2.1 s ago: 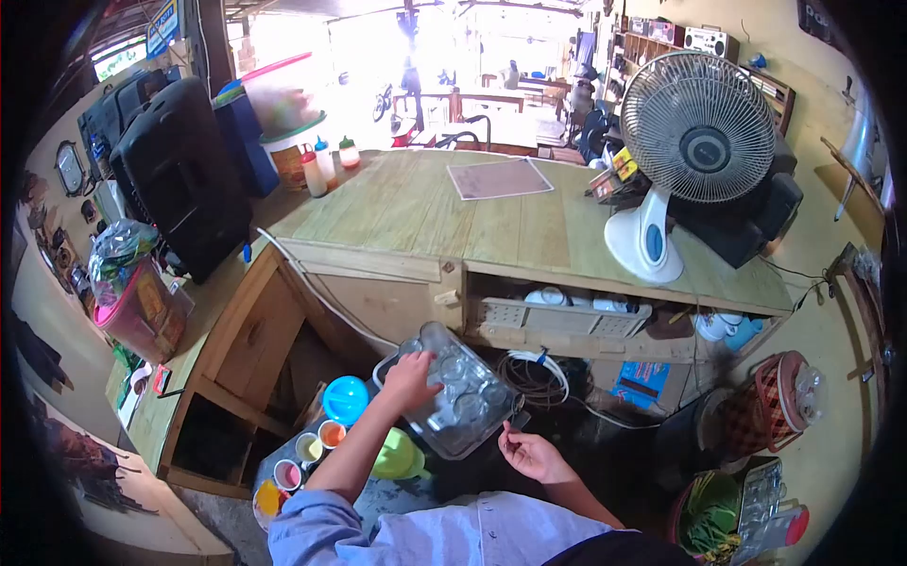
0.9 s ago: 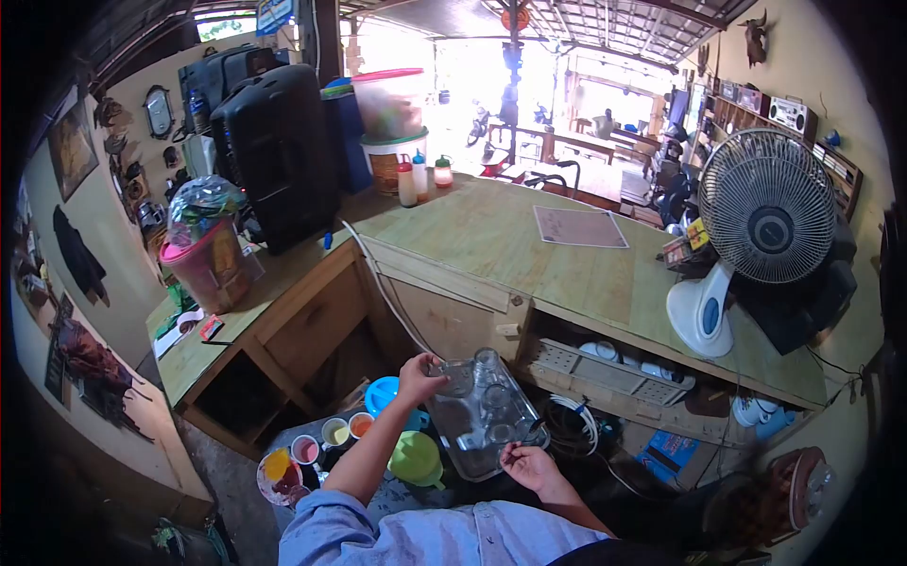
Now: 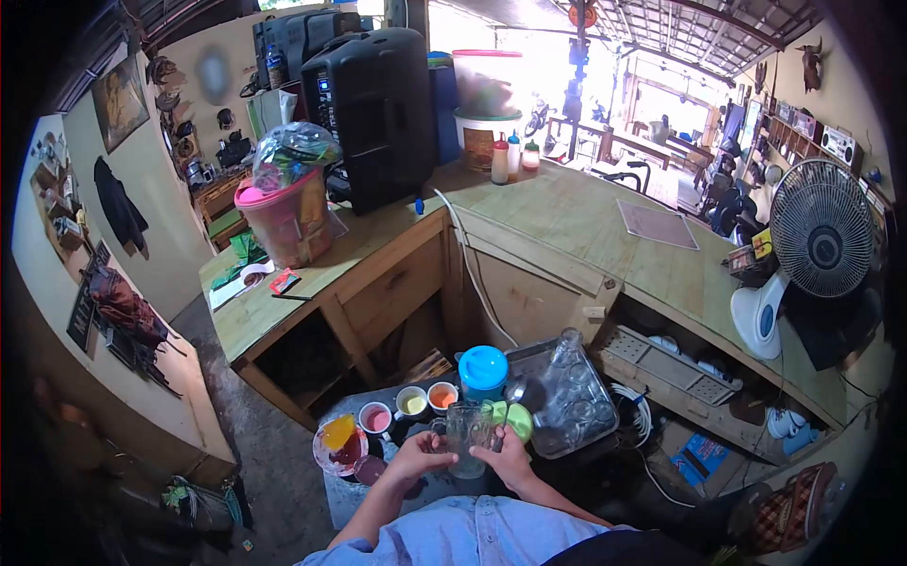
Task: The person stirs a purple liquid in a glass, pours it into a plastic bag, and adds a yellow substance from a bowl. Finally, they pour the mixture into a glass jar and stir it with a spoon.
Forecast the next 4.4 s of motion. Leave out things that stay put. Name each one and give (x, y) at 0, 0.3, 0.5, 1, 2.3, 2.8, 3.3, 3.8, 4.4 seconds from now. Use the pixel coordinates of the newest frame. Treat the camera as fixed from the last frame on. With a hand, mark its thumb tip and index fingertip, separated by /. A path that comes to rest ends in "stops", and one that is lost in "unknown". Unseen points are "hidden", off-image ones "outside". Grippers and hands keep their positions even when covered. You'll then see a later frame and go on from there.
clear glass mug: (466, 439) (445, 454) (447, 458) (451, 457) (440, 467) stops
metal spoon: (507, 408) (480, 432) (482, 437) (486, 452) (471, 468) (466, 467) (461, 466) (466, 455) (457, 445)
plastic bag of dark red syrup: (347, 450) (347, 450) (347, 450) (347, 450) (347, 450) (347, 450) (327, 433) (370, 413) (402, 435)
plastic bag of yellow syrup: (339, 432) (339, 432) (339, 432) (339, 432) (334, 432) (325, 439) (299, 457) stops
left hand: (454, 457)/(437, 444) (437, 476)/(413, 465) (445, 482)/(418, 477) (456, 475)/(437, 478) (351, 457)/(349, 454) (339, 452)/(336, 450) (317, 436)/(314, 436) (351, 413)/(351, 403) (406, 450)/(389, 417)
right hand: (472, 451)/(488, 434) (451, 478)/(463, 451) (458, 474)/(473, 451) (467, 474)/(480, 471) (463, 490)/(470, 487) (458, 489)/(468, 487) (454, 487)/(463, 486) (460, 474)/(469, 481) (462, 465)/(458, 475)

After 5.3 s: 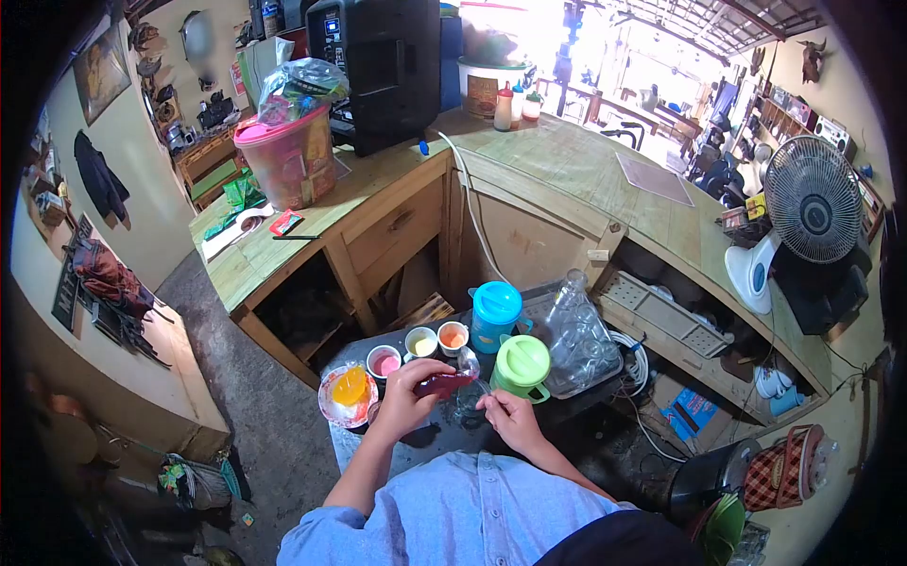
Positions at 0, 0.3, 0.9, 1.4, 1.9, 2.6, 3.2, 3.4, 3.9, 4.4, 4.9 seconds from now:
clear glass mug: (469, 405) (469, 405) (469, 405) (469, 405) (469, 405) (469, 405) (469, 405) (469, 405) (468, 404) (474, 392) (479, 368)
metal spoon: (478, 381) (474, 379) (473, 382) (474, 386) (478, 387) (485, 388) (490, 394) (489, 395) (492, 404) (507, 393) (522, 373)
plastic bag of dark red syrup: (442, 383) (440, 378) (438, 374) (433, 368) (363, 362) (348, 401) (349, 405) stops
left hand: (441, 392)/(449, 370) (434, 386)/(442, 364) (431, 382)/(440, 362) (428, 376)/(437, 358) (367, 367)/(363, 352) (356, 404)/(348, 393) (353, 400)/(341, 388) (415, 415)/(403, 398) (475, 429)/(445, 397) (475, 413)/(456, 410) (472, 393)/(448, 401)
right hand: (486, 398)/(479, 407) (484, 399)/(476, 407) (482, 401)/(474, 412) (485, 402)/(475, 416) (489, 404)/(481, 419) (494, 404)/(485, 415) (499, 409)/(489, 420) (499, 408)/(488, 415) (503, 418)/(495, 411) (521, 407)/(519, 393) (558, 371)/(560, 368)

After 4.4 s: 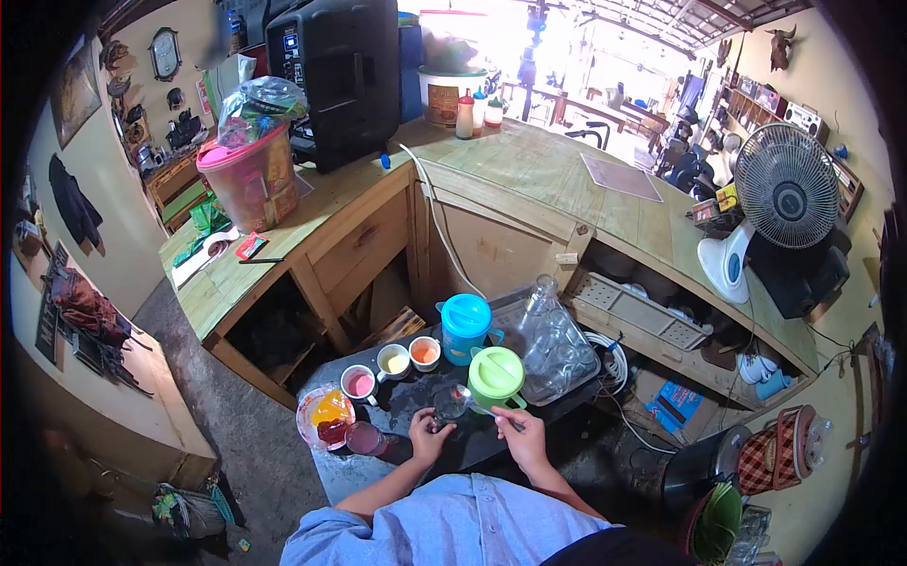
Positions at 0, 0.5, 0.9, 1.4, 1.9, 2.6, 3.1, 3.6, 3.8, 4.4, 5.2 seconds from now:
clear glass mug: (449, 406) (447, 386) (439, 389) (439, 389) (439, 388) (435, 389) (436, 394) (437, 398) (436, 407) (426, 426) (430, 418)
metal spoon: (480, 406) (493, 387) (479, 390) (475, 386) (477, 384) (489, 383) (485, 383) (473, 379) (473, 391) (457, 391) (469, 394)
left hand: (453, 427)/(434, 425) (444, 410)/(421, 419) (438, 417)/(429, 421) unknown
right hand: (497, 419)/(494, 406) (529, 383)/(532, 379) (519, 378)/(521, 371) (516, 373)/(519, 365) (511, 366)/(512, 358) (504, 357)/(507, 348) (492, 372)/(496, 361) (486, 380)/(481, 369) (476, 393)/(470, 383) (489, 398)/(480, 397) (486, 405)/(482, 401)

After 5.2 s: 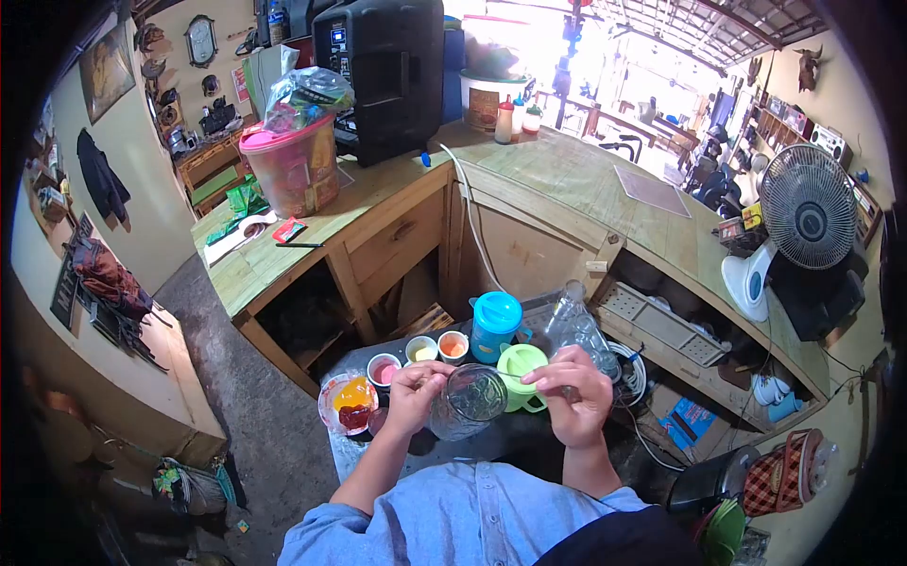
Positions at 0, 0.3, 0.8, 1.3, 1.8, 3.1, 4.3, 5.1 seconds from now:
clear glass mug: (468, 400) (472, 398) (477, 387) (472, 372) (476, 366) (472, 367) (482, 409) (478, 403)
metal spoon: (510, 376) (514, 378) (532, 374) (525, 388) (520, 382) (517, 361) (524, 396) (523, 398)
left hand: (442, 374)/(440, 390) (452, 386)/(441, 397) (454, 421)/(452, 410) (453, 407)/(449, 404) (458, 405)/(452, 404) (462, 401)/(457, 394) (458, 395)/(452, 400) (468, 405)/(438, 406)
right hand: (524, 389)/(523, 383) (515, 392)/(515, 386) (546, 364)/(547, 360) (576, 365)/(554, 370) (573, 367)/(540, 387) (537, 371)/(536, 352) (542, 388)/(541, 390) (557, 389)/(548, 374)

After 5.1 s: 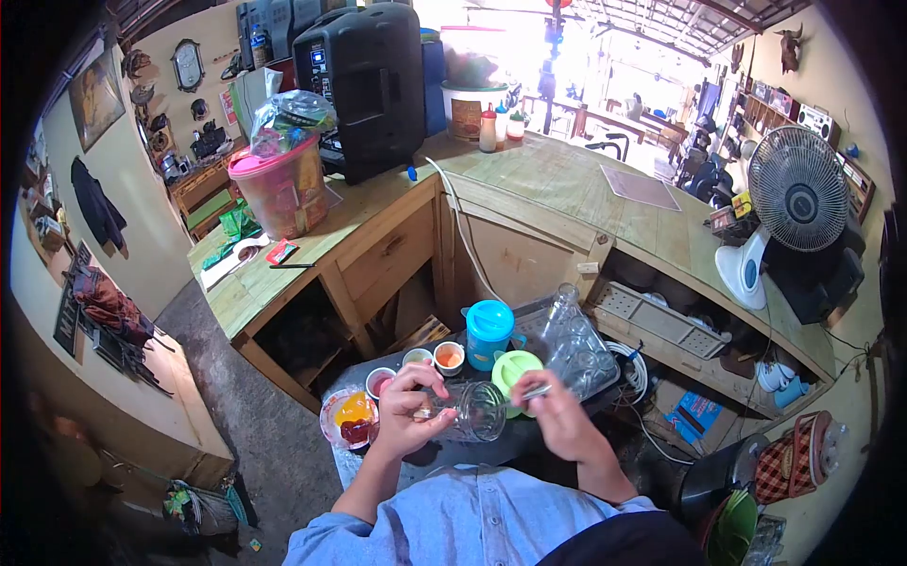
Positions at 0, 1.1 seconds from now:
right hand: (543, 393)/(534, 380) (551, 372)/(515, 387)

